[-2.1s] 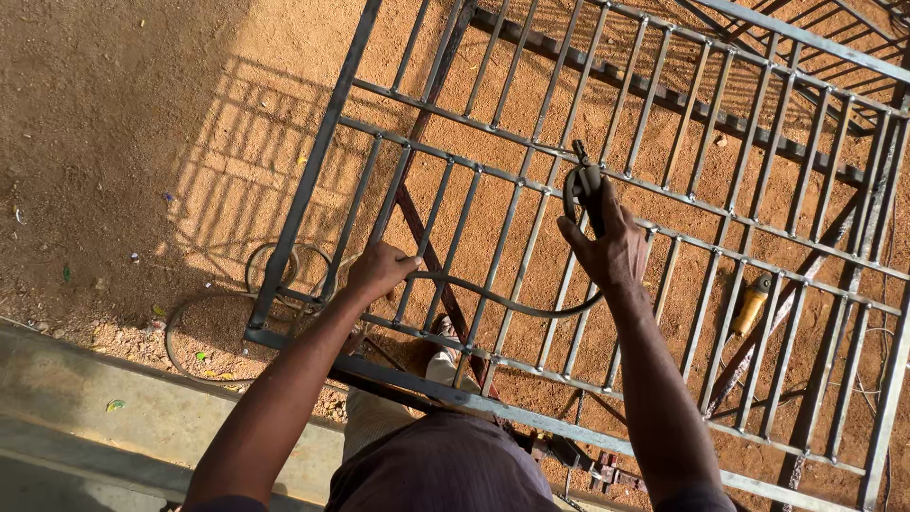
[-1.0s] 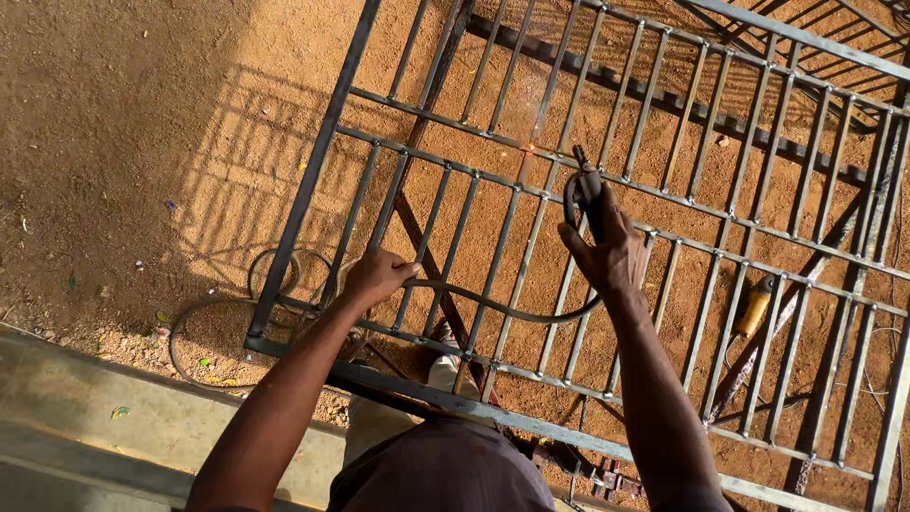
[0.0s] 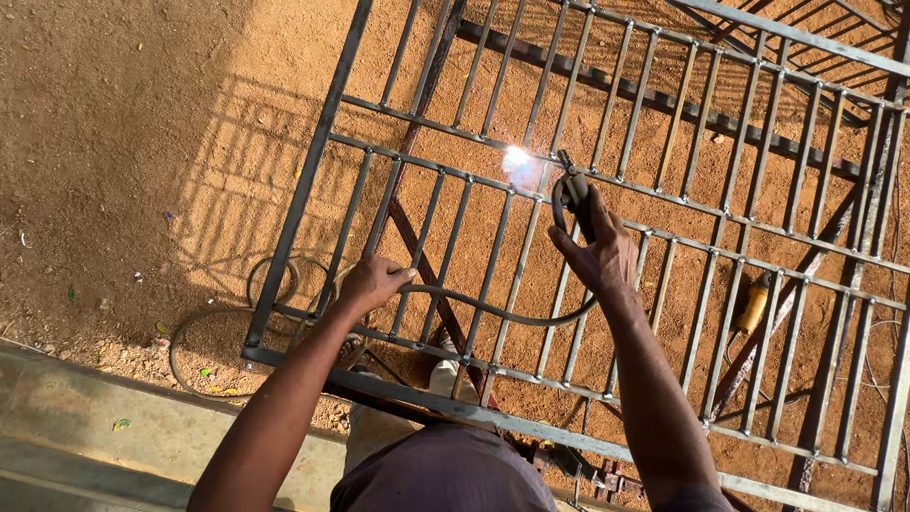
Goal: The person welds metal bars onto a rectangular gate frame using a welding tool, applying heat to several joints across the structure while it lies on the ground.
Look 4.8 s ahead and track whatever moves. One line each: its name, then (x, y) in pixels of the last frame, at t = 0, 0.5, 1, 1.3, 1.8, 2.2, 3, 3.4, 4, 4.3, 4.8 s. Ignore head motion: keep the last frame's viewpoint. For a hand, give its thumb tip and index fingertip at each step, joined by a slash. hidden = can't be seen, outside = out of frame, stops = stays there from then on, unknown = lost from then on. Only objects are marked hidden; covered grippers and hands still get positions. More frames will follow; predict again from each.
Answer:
black welding electrode holder: (576, 196) (576, 196) (577, 196) (575, 198) (576, 198) (591, 204) (590, 209) stops
right hand: (552, 234)/(600, 187) (551, 236)/(598, 192) (551, 235)/(596, 189) (551, 234)/(594, 189) (553, 231)/(599, 187) (562, 238)/(612, 198) stops

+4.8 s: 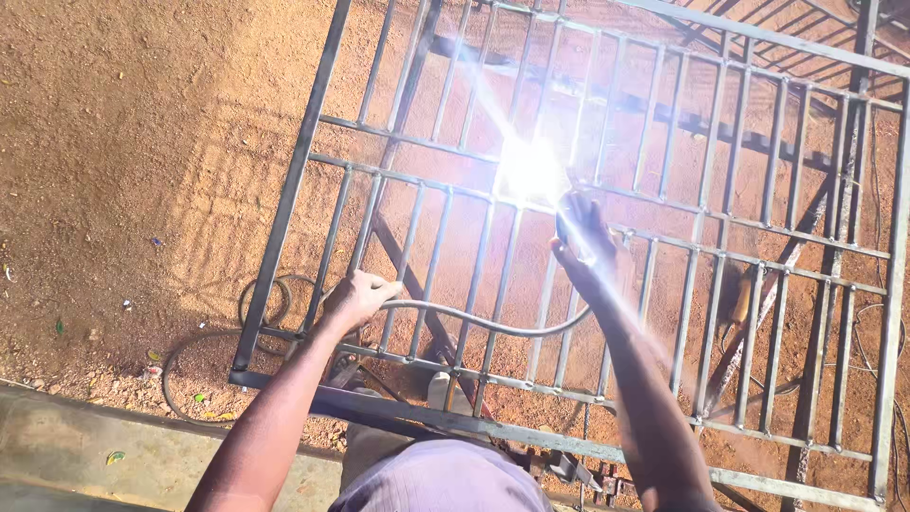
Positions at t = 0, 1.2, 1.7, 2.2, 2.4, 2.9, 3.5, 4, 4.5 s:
black welding electrode holder: (576, 216) (561, 217) (555, 227) stops
right hand: (555, 244)/(603, 204) (547, 259)/(573, 210) (536, 267)/(572, 215) (535, 269)/(570, 217) (535, 269)/(570, 217) (533, 262)/(567, 216) (536, 271)/(571, 220) (536, 271)/(572, 220) (540, 274)/(557, 225)

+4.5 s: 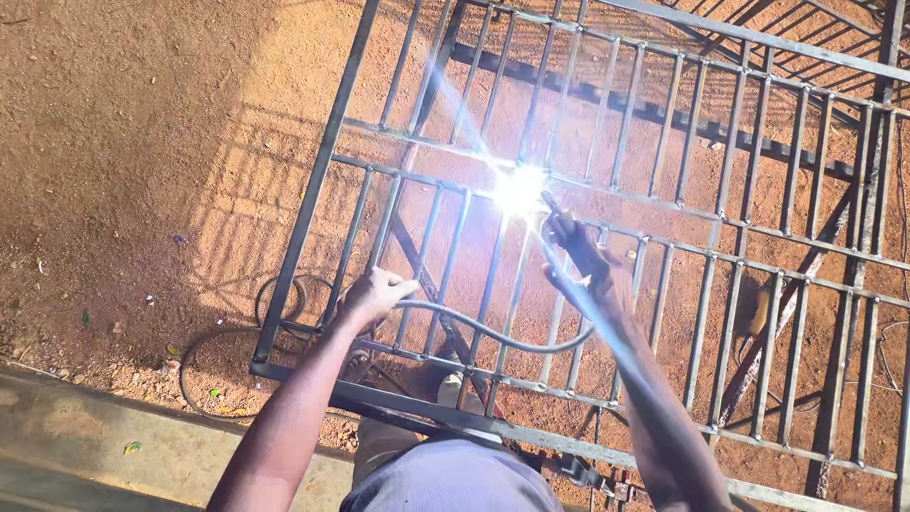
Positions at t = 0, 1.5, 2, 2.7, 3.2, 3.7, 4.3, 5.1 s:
black welding electrode holder: (564, 235) (581, 243) (582, 243) (582, 242) (583, 244) (619, 242) outside (737, 286)
black welding cable: (493, 334) (492, 335) (493, 336) (493, 336) (493, 339) (499, 332) (623, 394) (540, 333)
left hand: (414, 287)/(402, 300) (412, 285)/(400, 298) (412, 284)/(401, 298) (412, 286)/(401, 301) (412, 286)/(401, 301) (408, 286)/(398, 298) (425, 411)/(432, 366) (406, 332)/(397, 321)
right hand: (547, 276)/(566, 227) (559, 277)/(602, 235) (560, 276)/(599, 235) (560, 277)/(600, 234) (560, 280)/(603, 239) (591, 270)/(633, 235) outside (686, 289)/(761, 294)

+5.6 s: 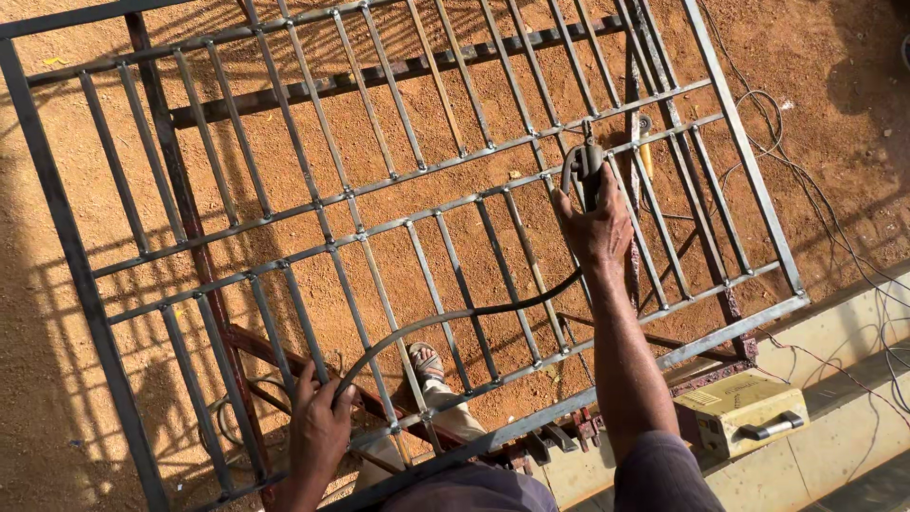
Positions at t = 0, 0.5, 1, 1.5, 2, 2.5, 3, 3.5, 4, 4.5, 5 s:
black welding electrode holder: (587, 166) (584, 164) (583, 165) (580, 164) (580, 166) (582, 168) (567, 173) (564, 174) stops
right hand: (557, 195)/(610, 164) (553, 194)/(604, 164) (552, 195)/(604, 163) (551, 194)/(601, 164) (550, 198)/(602, 166) (551, 199)/(603, 168) (542, 211)/(587, 171) (541, 211)/(586, 170) (538, 215)/(583, 173) stops

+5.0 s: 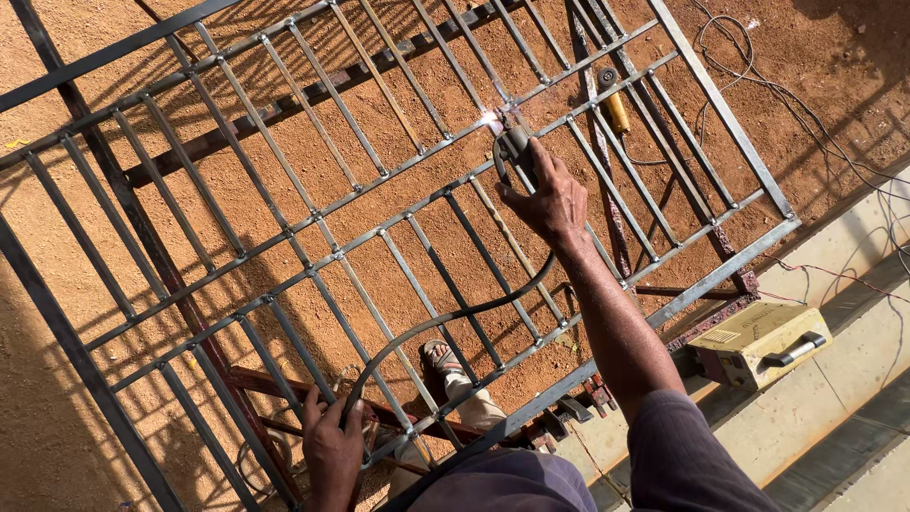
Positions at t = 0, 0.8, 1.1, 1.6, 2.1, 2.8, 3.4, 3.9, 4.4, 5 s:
black welding electrode holder: (516, 145) (513, 153) (549, 160) (560, 171) (556, 171) (554, 173) (549, 182) (541, 184) stops
right hand: (501, 191)/(535, 142) (500, 194)/(531, 146) (524, 197)/(570, 155) (531, 207)/(581, 168) (532, 208)/(577, 167) (532, 208)/(575, 168) (526, 215)/(567, 171) (523, 225)/(560, 178) stops

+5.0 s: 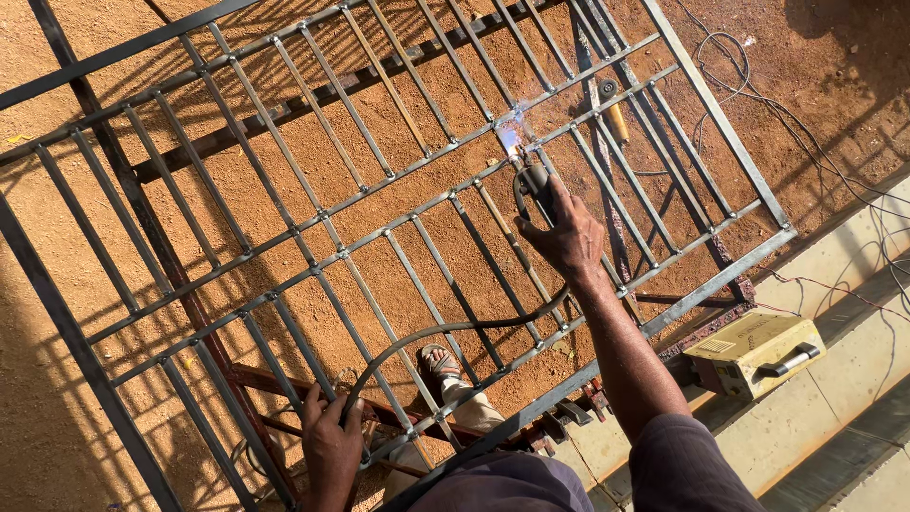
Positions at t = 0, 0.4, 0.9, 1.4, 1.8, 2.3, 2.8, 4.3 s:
black welding electrode holder: (536, 182) (535, 183) (535, 183) (561, 178) (726, 286) (744, 350) (663, 277) (637, 212)
black welding cable: (455, 326) (455, 327) (454, 327) (453, 324) (532, 343) (572, 449) (574, 379) (590, 336)
left hand: (359, 406)/(341, 400) (359, 406)/(340, 401) (359, 407)/(342, 401) (345, 410)/(328, 405) (386, 404)/(372, 396) (422, 443)/(409, 442) (466, 358)/(466, 354) (523, 341)/(535, 292)
right hand: (520, 225)/(555, 177) (519, 225)/(553, 179) (517, 225)/(551, 179) (537, 212)/(581, 178) (738, 278)/(728, 283) (720, 358)/(756, 349) (642, 290)/(679, 267) (608, 235)/(654, 207)

